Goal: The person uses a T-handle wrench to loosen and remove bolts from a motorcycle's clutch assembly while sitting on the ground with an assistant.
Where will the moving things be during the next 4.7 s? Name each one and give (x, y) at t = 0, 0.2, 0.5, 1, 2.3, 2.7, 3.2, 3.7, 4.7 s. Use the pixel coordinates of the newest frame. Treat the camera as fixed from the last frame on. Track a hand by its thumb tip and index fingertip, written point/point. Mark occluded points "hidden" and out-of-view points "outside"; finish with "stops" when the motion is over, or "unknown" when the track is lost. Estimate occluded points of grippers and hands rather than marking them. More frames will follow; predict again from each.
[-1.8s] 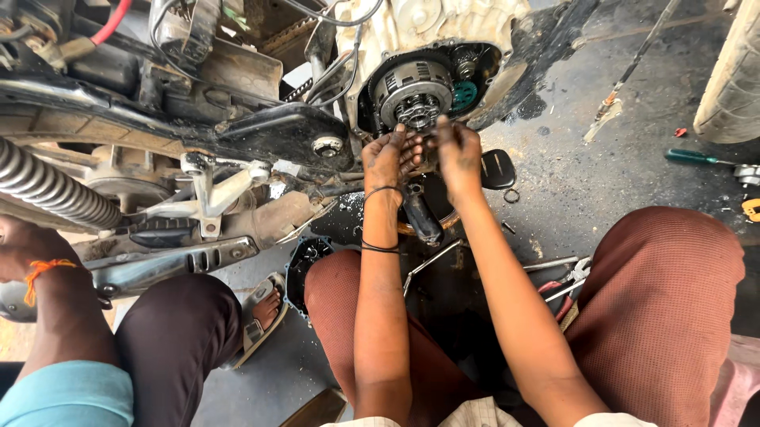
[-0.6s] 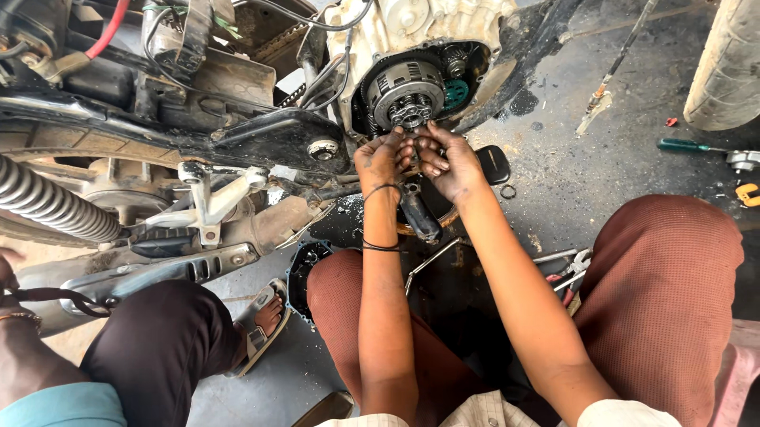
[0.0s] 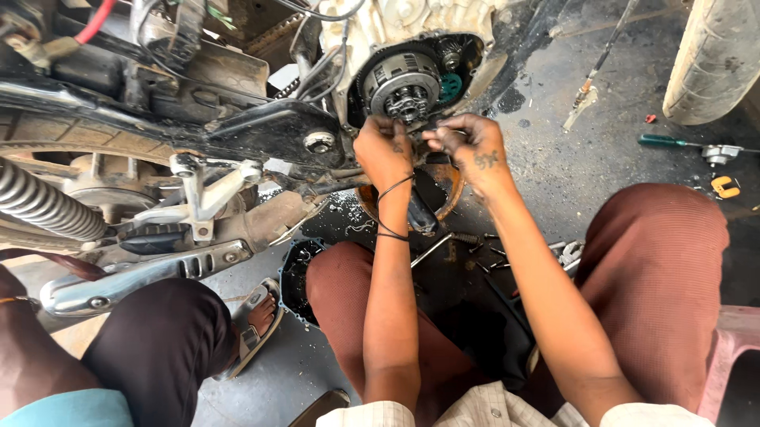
small steel bolt: (422, 130) (423, 127) (415, 107) (408, 107) (404, 100) (401, 102) (400, 104) hidden hidden
left hand: (398, 121)/(392, 125) (400, 120)/(401, 131) (391, 119)/(398, 126) (398, 118)/(392, 125) (390, 111)/(382, 112) (387, 108)/(380, 108) (388, 111)/(381, 112) (385, 116)/(380, 110) (393, 119)/(377, 119)
right hand: (440, 130)/(438, 126) (432, 122)/(431, 116) (419, 116)/(418, 101) (413, 118)/(414, 107) (408, 104)/(409, 104) (408, 102)/(409, 102) (407, 103)/(410, 104) (414, 92)/(410, 112) (416, 117)/(427, 123)

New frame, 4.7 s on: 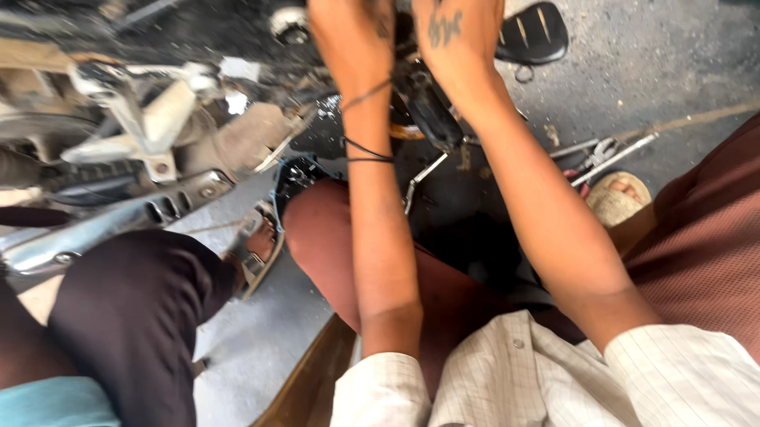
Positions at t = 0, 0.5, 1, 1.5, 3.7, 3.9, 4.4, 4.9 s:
T-handle wrench with blue grip: (584, 178) (584, 178) (584, 178) (562, 168) (498, 143) (476, 165) (475, 152) (482, 134)
black rag: (475, 247) (485, 256) (482, 224) (478, 239) (450, 274) stops
left hand: outside (379, 23)/(365, 36) (491, 195)/(471, 175) (487, 220)/(468, 226) (503, 93)/(510, 83) (529, 128)/(512, 119) (524, 127)/(491, 117) (537, 148)/(511, 131)
right hand: outside (496, 274)/(471, 266) (471, 202)/(465, 192) (516, 204)/(512, 191) (544, 227)/(504, 209) (492, 236)/(479, 207) (503, 237)/(514, 194) (567, 256)/(543, 255)

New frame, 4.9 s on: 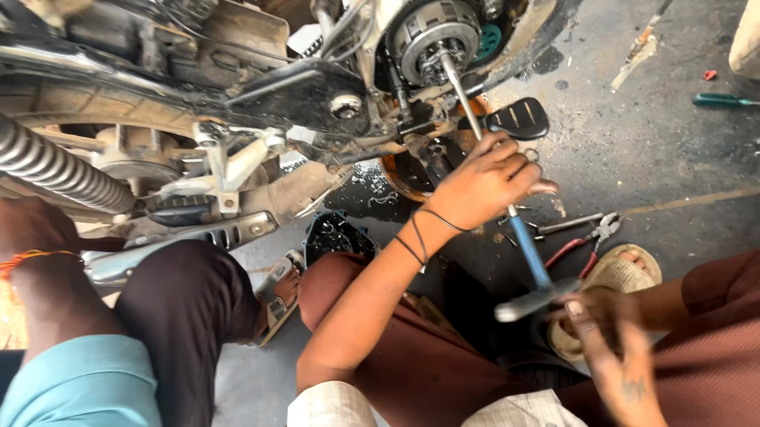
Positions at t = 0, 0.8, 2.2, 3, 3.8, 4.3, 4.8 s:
left hand: (548, 194)/(526, 178) (505, 163)/(537, 129) (505, 151)/(526, 140) (524, 187)/(524, 184) (519, 178)/(522, 176) (517, 178)/(526, 174) (511, 181)/(526, 173)
right hand: (577, 296)/(555, 296) (504, 367)/(511, 310) (560, 308)/(573, 278) (565, 300)/(517, 337) (553, 313)/(527, 316) (561, 294)/(546, 300) (551, 307)/(559, 306)

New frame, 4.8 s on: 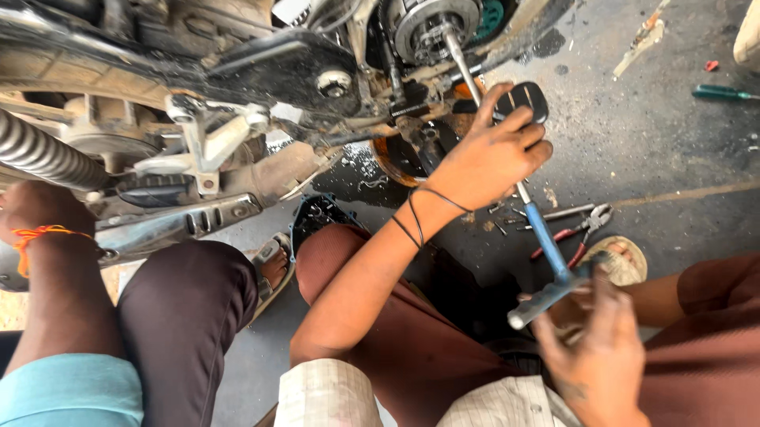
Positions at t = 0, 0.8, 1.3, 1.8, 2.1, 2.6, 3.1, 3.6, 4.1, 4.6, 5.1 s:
T-handle wrench with blue grip: (513, 168) (515, 174) (513, 174) (515, 175) (531, 178) (508, 194) (512, 192) (504, 193) (512, 184) stops
left hand: (517, 166)/(533, 157) (507, 166)/(527, 153) (506, 160)/(532, 147) (510, 152)/(533, 140) (534, 153)/(547, 141) (513, 169)/(520, 163) (510, 161)/(521, 153) (540, 194)/(542, 189) (548, 184)/(552, 177) (538, 171)/(546, 167) (528, 169)/(538, 159)
right hand: (555, 300)/(562, 298) (553, 296)/(558, 298) (543, 312)/(575, 288) (585, 279)/(546, 309) (606, 263)/(552, 269) (531, 277)/(525, 266) (541, 281)/(549, 252) (578, 302)/(621, 273) (551, 305)/(590, 292) (539, 314)/(557, 296) (544, 303)/(569, 273)

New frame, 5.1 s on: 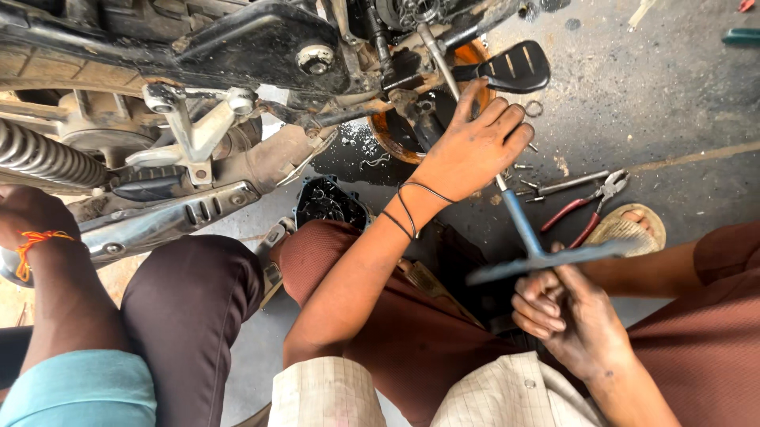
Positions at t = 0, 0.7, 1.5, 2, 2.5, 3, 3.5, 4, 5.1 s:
T-handle wrench with blue grip: (489, 160) (494, 162) (493, 164) (485, 167) (494, 163) (488, 175) (496, 174) (489, 164) (480, 167)
left hand: (511, 143)/(521, 132) (507, 132)/(521, 120) (496, 130)/(513, 114) (489, 132)/(510, 115) (491, 122)/(511, 102) (544, 236)/(544, 212) (543, 226)/(518, 203) (500, 206)/(505, 189) (513, 193)/(492, 181)
right hand: (528, 284)/(554, 251) (534, 285)/(530, 268) (577, 285)/(530, 290) (548, 272)/(511, 285) (544, 277)/(551, 279) (546, 259)/(532, 291) (543, 275)/(519, 289) (557, 265)/(538, 288) (521, 277)/(507, 263)

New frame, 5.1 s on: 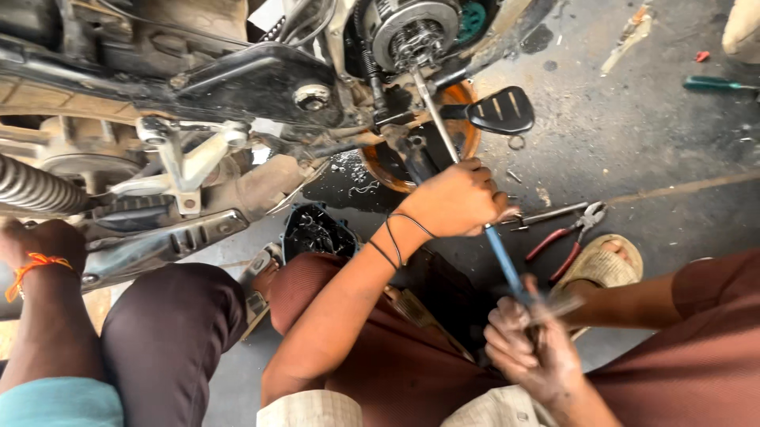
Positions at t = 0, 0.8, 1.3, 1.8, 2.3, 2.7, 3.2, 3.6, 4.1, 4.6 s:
T-handle wrench with blue grip: (473, 196) (471, 195) (475, 195) (471, 201) (470, 203) (470, 207) (483, 204) (487, 204) (494, 191) (488, 196)
left hand: (504, 222)/(483, 209) (506, 210)/(477, 196) (490, 195)/(476, 187) (494, 202)/(480, 187) (502, 197)/(500, 175) (487, 186)/(507, 172) (512, 190)/(521, 175) (522, 189)/(505, 173) (544, 191)/(519, 176) (539, 215)/(505, 195)
right hand: (512, 303)/(498, 288) (538, 300)/(530, 289) (522, 314)/(523, 296) (511, 322)/(530, 292) (517, 317)/(529, 290) (526, 283)/(507, 309) (532, 294)/(511, 281) (514, 295)/(529, 270) (570, 285)/(544, 283) (535, 310)/(560, 279)

